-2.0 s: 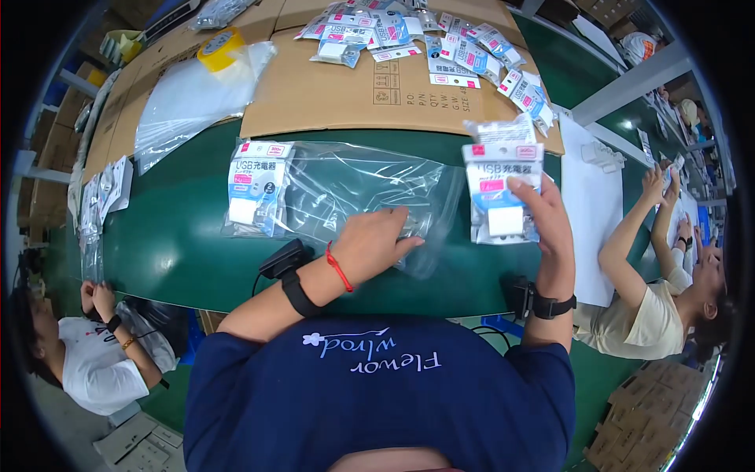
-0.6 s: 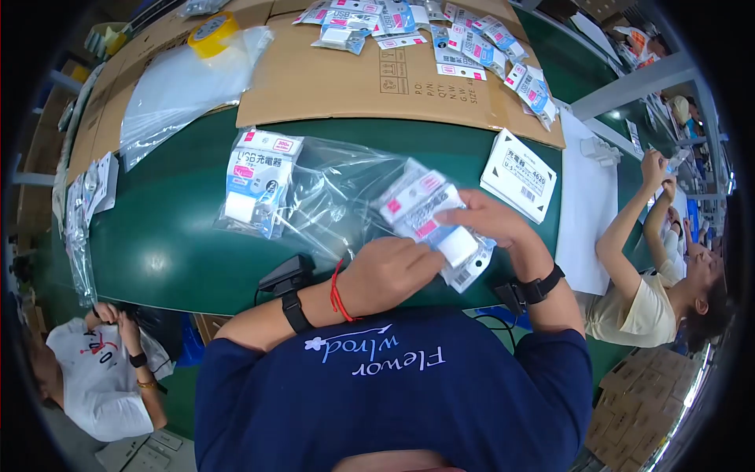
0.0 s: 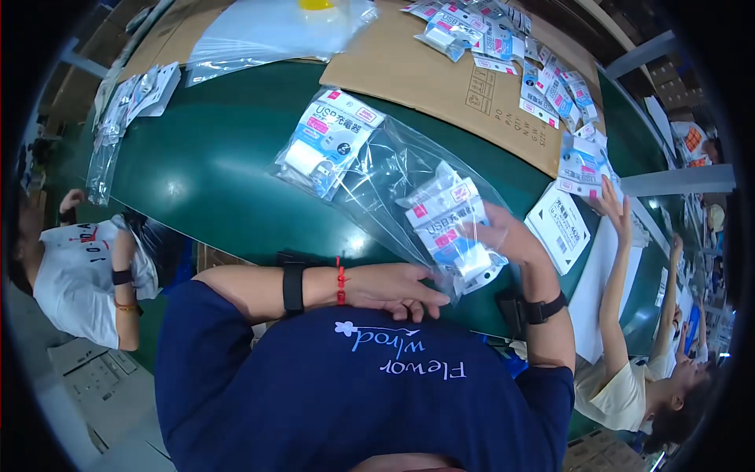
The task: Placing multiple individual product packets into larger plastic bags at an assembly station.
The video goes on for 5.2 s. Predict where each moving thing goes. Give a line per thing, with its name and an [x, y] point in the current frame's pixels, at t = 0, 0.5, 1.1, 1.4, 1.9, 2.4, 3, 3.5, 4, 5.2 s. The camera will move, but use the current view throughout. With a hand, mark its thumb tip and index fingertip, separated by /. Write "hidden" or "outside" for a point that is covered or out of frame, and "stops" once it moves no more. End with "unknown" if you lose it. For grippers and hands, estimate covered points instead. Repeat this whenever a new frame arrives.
stack of USB charger packets: [453, 230] [437, 203] [390, 195] [376, 182] [376, 171] stops
left hand: [445, 296]/[444, 302] [469, 289]/[469, 304] [468, 298]/[467, 311] [460, 321]/[459, 314] [409, 196]/[420, 170] [393, 224]/[414, 198] [369, 218]/[396, 195] [370, 219]/[395, 197] [372, 222]/[395, 200] [412, 224]/[427, 198]
right hand: [462, 230]/[452, 211] [436, 202]/[426, 194] [415, 208]/[411, 216] [402, 212]/[399, 220] [424, 209]/[415, 215] [429, 226]/[416, 215] [411, 224]/[394, 213] [407, 228]/[390, 215] [418, 224]/[400, 213] [570, 165]/[591, 180]

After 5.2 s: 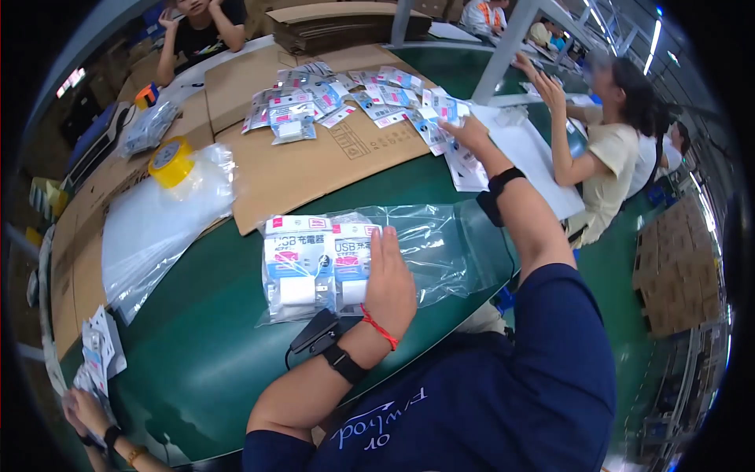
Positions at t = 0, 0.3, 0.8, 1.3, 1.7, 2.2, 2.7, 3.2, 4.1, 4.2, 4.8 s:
stack of USB charger packets: [448, 112] [465, 106] [400, 204] [374, 227] [337, 222] [380, 197] [448, 182] [459, 172] [507, 221] [506, 224] [485, 236]
left hand: [406, 272]/[395, 246] [432, 268]/[434, 233] [358, 230]/[382, 212] [355, 261]/[356, 239] [341, 220]/[339, 210] [373, 199]/[354, 184] [422, 190]/[408, 180] [439, 190]/[420, 182] [446, 259]/[435, 255] [445, 258]/[434, 254] [448, 250]/[448, 248]
right hand: [441, 130]/[459, 124] [454, 114]/[472, 103] [423, 226]/[400, 210] [400, 129]/[420, 102] [399, 140]/[392, 116] [430, 197]/[404, 175] [450, 181]/[418, 161] [454, 171]/[436, 151] [491, 194]/[463, 182] [493, 206]/[463, 193] [466, 237]/[444, 231]

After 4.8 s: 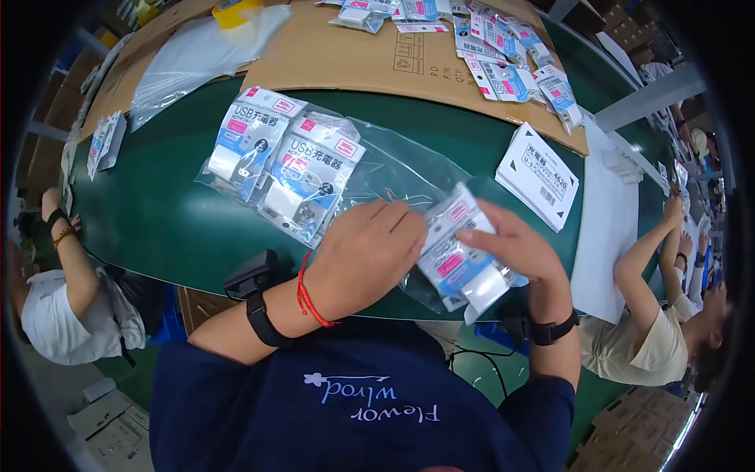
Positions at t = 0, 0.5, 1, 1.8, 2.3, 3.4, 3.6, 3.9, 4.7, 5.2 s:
clear plastic bag: [342, 189] [329, 182] [326, 180] [319, 186] [329, 190] [333, 204] [321, 210] [308, 217] [215, 162] [168, 146]
stack of USB charger packets: [250, 142] [250, 142] [250, 142] [250, 142] [250, 142] [250, 142] [250, 142] [250, 142] [141, 174] [111, 167]
stack of USB charger packets: [466, 254] [456, 251] [458, 238] [367, 236] [328, 191] [295, 187] [294, 193] [286, 177] [192, 157] hidden
left hand: [417, 234]/[415, 231] [414, 236]/[409, 230] [397, 238]/[396, 230] [423, 319]/[422, 326] [425, 318]/[426, 333] [430, 343]/[422, 341] [401, 368]/[402, 353] [368, 208]/[381, 168] [216, 135]/[220, 109] [185, 81]/[182, 59]
right hand: [458, 237]/[446, 212] [451, 232]/[436, 215] [467, 224]/[454, 202] [381, 216]/[363, 181] [364, 167]/[360, 153] [336, 179]/[337, 191] [359, 200]/[353, 203] [387, 226]/[376, 226] [428, 228]/[409, 220] [430, 202]/[415, 196]

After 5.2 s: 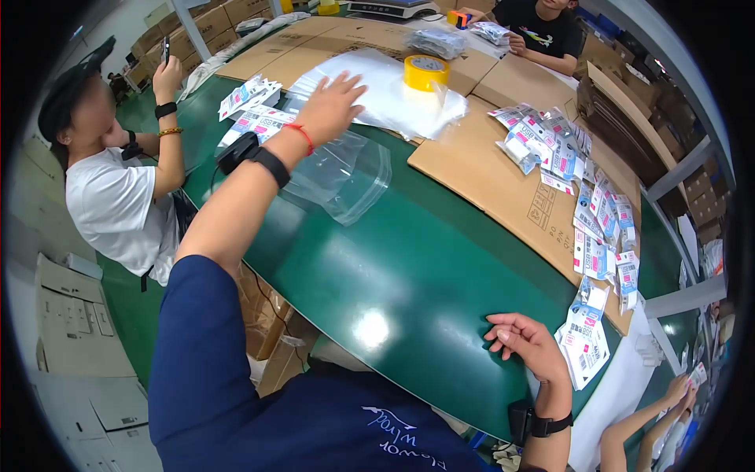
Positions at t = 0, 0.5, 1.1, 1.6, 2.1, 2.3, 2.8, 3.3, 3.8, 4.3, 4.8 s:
clear plastic bag: hidden hidden [410, 118] [408, 121] [406, 118] [392, 112] [397, 154] [409, 267] [398, 274] stops
left hand: [357, 111]/[363, 89] [402, 104]/[398, 98] [411, 93]/[401, 94] [405, 94]/[399, 95] [408, 73]/[404, 71] [405, 54]/[398, 52] [422, 120]/[415, 119] [445, 199]/[443, 193] [407, 118]/[405, 107] [420, 119]/[413, 108] [427, 113]/[420, 101]

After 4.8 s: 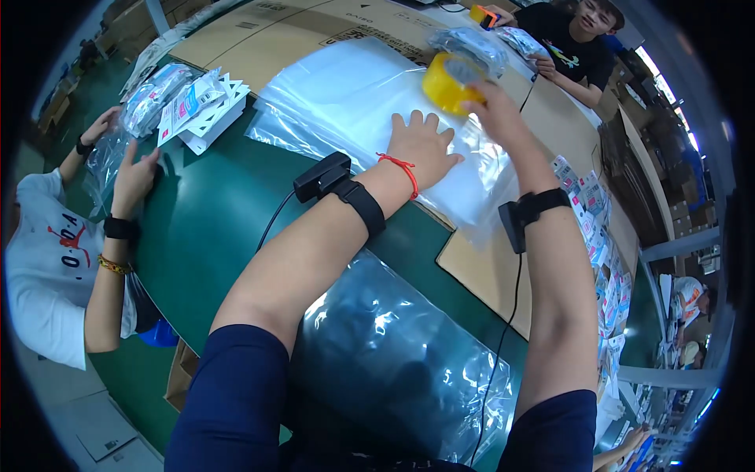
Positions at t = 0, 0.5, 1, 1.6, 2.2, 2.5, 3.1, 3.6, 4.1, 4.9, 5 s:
clear plastic bag: [401, 360] [401, 360] [435, 352] [435, 339] [431, 330] stops
stack of USB charger packets: [573, 398] [573, 398] [573, 398] [573, 398] [573, 398] [567, 384] [517, 354] [509, 357] [533, 365] [554, 390] [556, 391]
left hand: [458, 157]/[448, 134] [462, 147]/[457, 112] [387, 333]/[406, 294] [471, 379]/[495, 345] [473, 379]/[503, 353] [508, 421]/[540, 392] [503, 334]/[506, 308] [494, 334]/[505, 316] [522, 339]/[524, 331] [536, 393]/[541, 367] [536, 399]/[542, 365]
right hand: [466, 104]/[467, 87] [525, 245]/[539, 199] [497, 401]/[507, 374] [510, 421]/[518, 395] [581, 382]/[603, 372] [569, 379]/[591, 360] [644, 375]/[655, 364] [611, 320]/[602, 309] [571, 334]/[587, 313] [518, 410]/[545, 386] [527, 410]/[563, 386]

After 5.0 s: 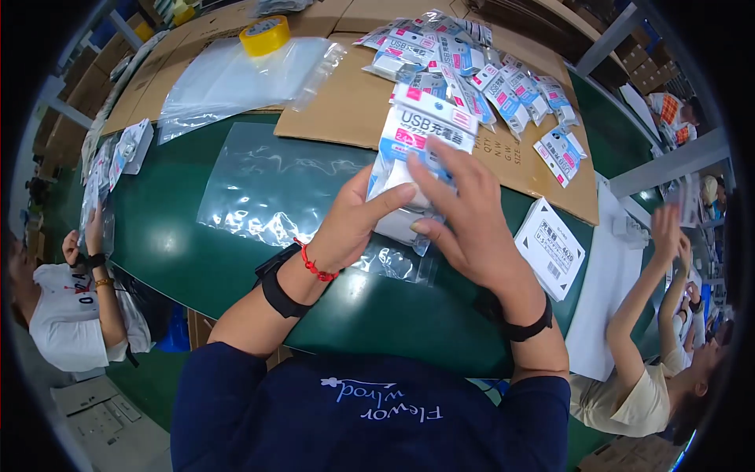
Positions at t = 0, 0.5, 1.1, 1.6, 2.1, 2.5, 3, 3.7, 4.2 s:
clear plastic bag: [313, 198] [313, 198] [313, 198] [313, 198] [313, 198] [313, 198] [313, 198] [313, 198] [329, 210]
stack of USB charger packets: [416, 163] [469, 164] [369, 201] [358, 196] [361, 202] [361, 195] [357, 189] [506, 182] [463, 262]
USB charger packet: hidden hidden hidden [511, 132] [459, 171] [454, 180] [370, 209] [506, 190] [464, 268]
left hand: [410, 188]/[415, 161] [373, 173]/[391, 158] [351, 176]/[360, 144] [343, 172]/[346, 139] [349, 178]/[350, 144] [341, 164]/[350, 135] [344, 167]/[346, 134] [409, 204]/[393, 191] [391, 228]/[383, 224]
right hand: [428, 215]/[426, 156] [462, 200]/[457, 161] [487, 184]/[464, 148] [506, 164]/[518, 131] [473, 210]/[464, 174] [463, 222]/[462, 169] [394, 268]/[357, 235] [527, 171]/[515, 156] [463, 248]/[453, 238]

